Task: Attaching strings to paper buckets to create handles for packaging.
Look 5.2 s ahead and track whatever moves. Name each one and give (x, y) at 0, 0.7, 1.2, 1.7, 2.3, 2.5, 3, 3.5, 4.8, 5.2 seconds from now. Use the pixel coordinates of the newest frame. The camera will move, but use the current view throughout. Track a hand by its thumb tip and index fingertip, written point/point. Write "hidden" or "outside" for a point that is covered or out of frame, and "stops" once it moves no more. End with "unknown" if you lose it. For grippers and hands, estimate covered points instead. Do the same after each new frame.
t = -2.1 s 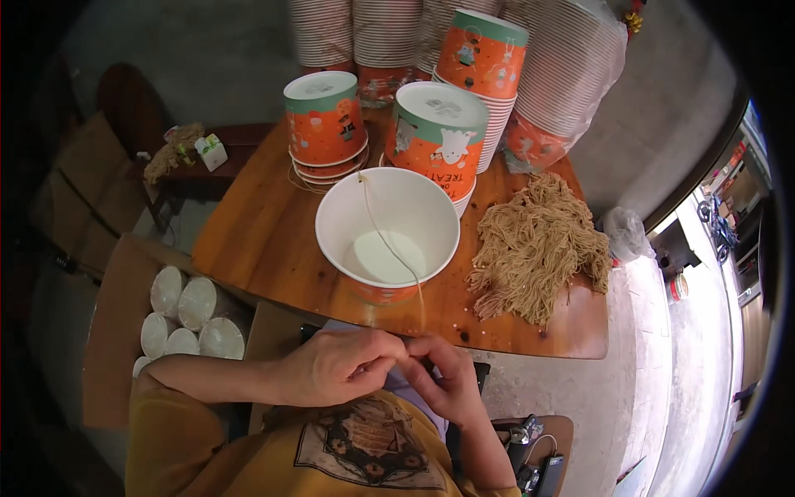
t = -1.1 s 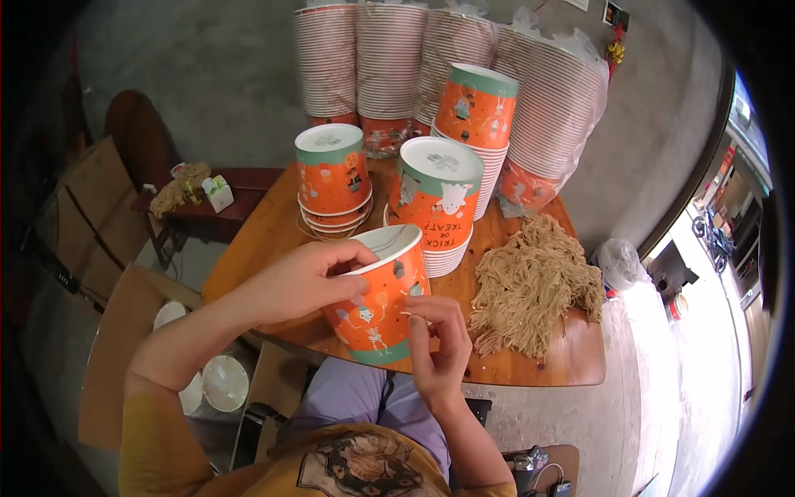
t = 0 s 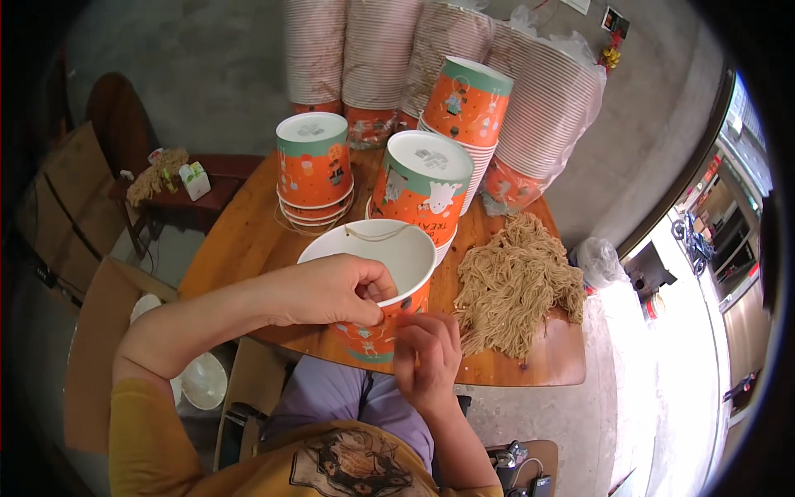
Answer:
piece of tan twine: (404, 229) (403, 226) (403, 227) (397, 231) (423, 279) (421, 277) (418, 275) (407, 276) (424, 273) (425, 279)
left hand: (378, 320)/(389, 308) (388, 328)/(402, 306) (389, 333)/(404, 311) (408, 320)/(403, 322) (407, 304)/(418, 291) (410, 317)/(421, 292) (396, 296)/(409, 261) (418, 313)/(426, 313) (435, 319)/(430, 326) (435, 313)/(430, 322)
right hand: (395, 337)/(401, 325) (412, 327)/(420, 330) (408, 331)/(414, 330) (418, 333)/(423, 330) (417, 320)/(424, 315) (419, 316)/(423, 314) (420, 314)/(426, 303) (429, 300)/(432, 294) (451, 300)/(450, 290) (440, 326)/(448, 311)

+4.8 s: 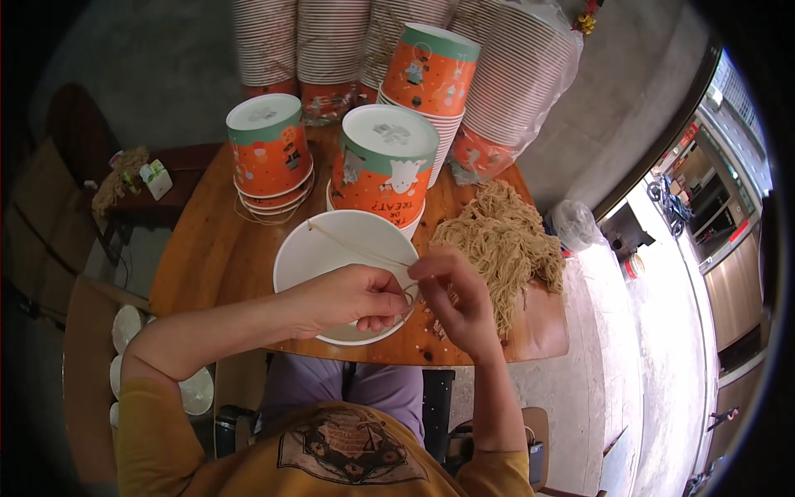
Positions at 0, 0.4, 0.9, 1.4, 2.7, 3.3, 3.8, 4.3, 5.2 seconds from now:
piece of tan twine: (390, 260) (392, 265) (393, 266) (394, 279) (392, 281) (368, 267) (363, 263) (364, 263) (390, 280)
left hand: (406, 308)/(401, 315) (405, 302)/(402, 310) (407, 298)/(404, 306) (407, 296)/(405, 304) (394, 310)/(405, 286) (390, 310)/(387, 303) (394, 309)/(391, 299) (395, 303)/(400, 292) (407, 304)/(409, 281)
right hand: (421, 287)/(419, 277) (412, 314)/(419, 298) (415, 314)/(422, 300) (410, 310)/(421, 302) (408, 308)/(417, 305) (404, 318)/(410, 315) (403, 320)/(411, 317) (409, 309)/(417, 314) (418, 312)/(421, 306)

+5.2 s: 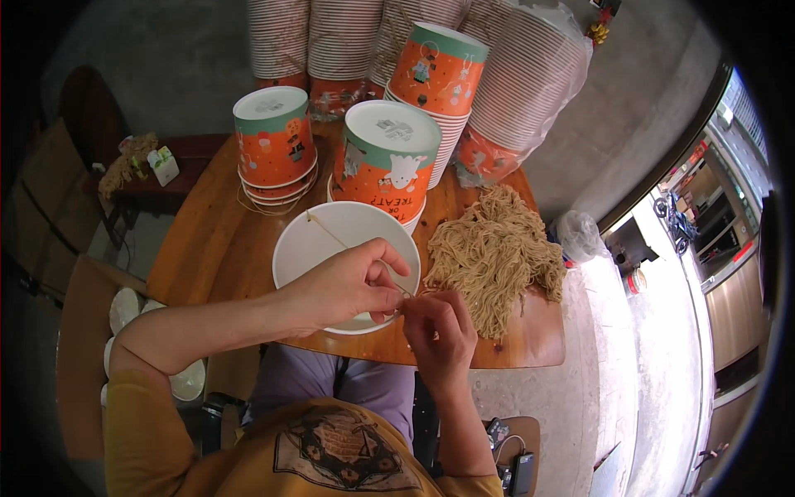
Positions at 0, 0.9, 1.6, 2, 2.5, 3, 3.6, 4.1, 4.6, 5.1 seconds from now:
piece of tan twine: (385, 276) (369, 259) (370, 260) (360, 254) (365, 256) (361, 256) (397, 280) (369, 269) (371, 273) (383, 270)
left hand: (400, 301)/(404, 278) (392, 306)/(389, 299) (401, 309)/(397, 301) (395, 303)/(394, 295) (396, 306)/(395, 297) (396, 307)/(394, 296) (380, 301)/(380, 291) (395, 326)/(400, 308) (402, 325)/(399, 318) (406, 324)/(401, 320)
right hand: (411, 310)/(414, 304) (415, 305)/(419, 304) (421, 306)/(422, 304) (418, 310)/(419, 307) (403, 316)/(419, 297) (402, 313)/(416, 300) (407, 321)/(416, 316) (410, 335)/(426, 318) (420, 332)/(432, 324) (418, 330)/(423, 320)

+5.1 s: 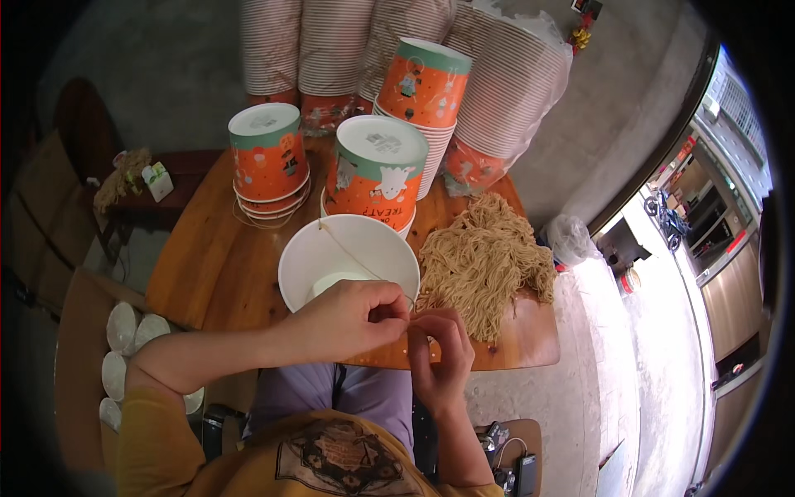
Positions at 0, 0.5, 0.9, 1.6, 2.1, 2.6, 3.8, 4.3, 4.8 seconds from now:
orange paper bucket: (349, 275) (339, 282) (357, 288) (363, 283) (358, 278) (217, 183) (281, 137) stops
orange paper bucket: (375, 171) (375, 171) (375, 171) (375, 171) (375, 171) (375, 171) (379, 174) (370, 162) (457, 139)
piece of tan twine: (376, 275) (377, 289) (366, 325) (357, 279) (354, 278) (277, 191) (259, 206) stops
left hand: (400, 326)/(395, 323) (365, 348)/(357, 328) (296, 329)/(309, 323) (330, 298)/(324, 292) (300, 313)/(307, 304) (147, 132)/(159, 112) (351, 252)/(319, 186) (364, 238)/(320, 184) (358, 239)/(320, 186)
right hand: (412, 332)/(416, 322) (411, 330)/(415, 322) (396, 323)/(395, 310) (390, 271)/(393, 270) (399, 263)/(402, 258) (296, 172)/(302, 189) (387, 181)/(392, 169) (382, 160)/(387, 151) (519, 173)/(526, 163)

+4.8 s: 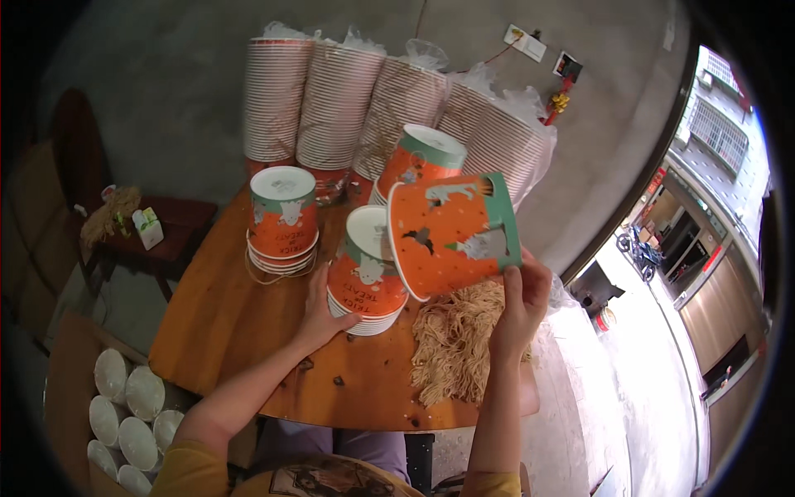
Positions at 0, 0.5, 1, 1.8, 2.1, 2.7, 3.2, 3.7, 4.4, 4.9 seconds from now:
orange paper bucket: (452, 234) (400, 347) (344, 336) (357, 342) (357, 342) (357, 342) (357, 342) (357, 342) (359, 347) (356, 351)
piece of tan twine: hidden hidden hidden (487, 371) (420, 403) (380, 411) (414, 419) (432, 418) (422, 409) (426, 408)
left hand: (357, 315)/(320, 263) (372, 370)/(374, 345) (352, 388)/(366, 369) (357, 420)/(381, 410) (387, 446)/(390, 409) (348, 436)/(344, 429) (351, 437)/(347, 430) (364, 426)/(354, 420) (356, 394)/(365, 380) (362, 397)/(374, 378)
right hand: (506, 269)/(512, 260) (422, 409)/(430, 398) (498, 352)/(497, 350) (483, 372)/(481, 379) (411, 413)/(406, 420) (397, 417)/(404, 414) (354, 437)/(361, 420) (371, 427)/(373, 425) (374, 394)/(384, 394) (375, 390)/(384, 391)

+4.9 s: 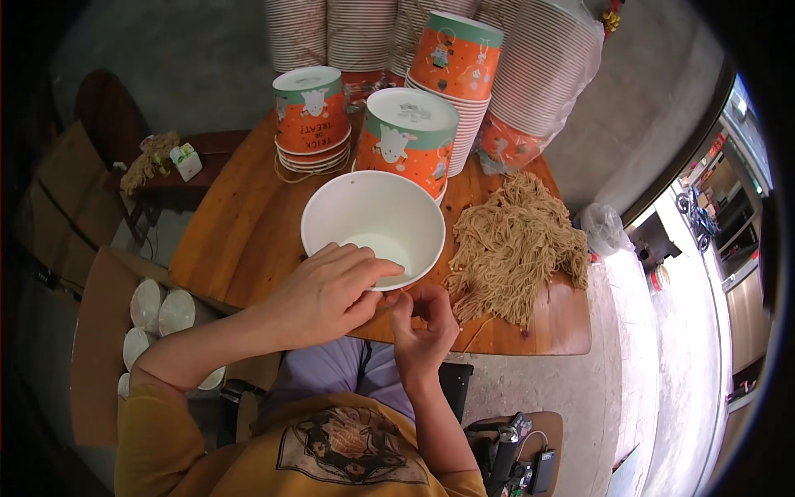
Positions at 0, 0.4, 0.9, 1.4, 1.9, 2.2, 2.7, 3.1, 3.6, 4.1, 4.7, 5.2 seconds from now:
orange paper bucket: (373, 236) (373, 234) (373, 228) (380, 216) stops
piece of tan twine: (457, 323) (457, 323) (452, 300) (411, 270) (419, 261) (412, 288) (423, 295) (439, 289) (450, 273) (452, 277) (439, 276) (437, 284)
left hand: (376, 295)/(393, 272) (381, 286)/(395, 266) (397, 274)/(392, 274) (407, 265)/(420, 241) (413, 269)/(417, 269) (419, 275)/(424, 278) (420, 287)/(423, 292) (429, 291)/(435, 293) (437, 271)/(440, 276) (442, 285)/(438, 283) (439, 276)/(446, 274) (429, 282)/(439, 272)
right hand: (398, 294)/(408, 296) (395, 291)/(406, 293) (402, 294)/(414, 291) (414, 268)/(415, 267) (431, 307)/(444, 301) (419, 278)/(426, 272) (426, 266)/(435, 261) (427, 257)/(435, 252) (468, 280)/(468, 276) (450, 288)/(459, 282) (423, 297)/(434, 287) (438, 296)/(446, 285)

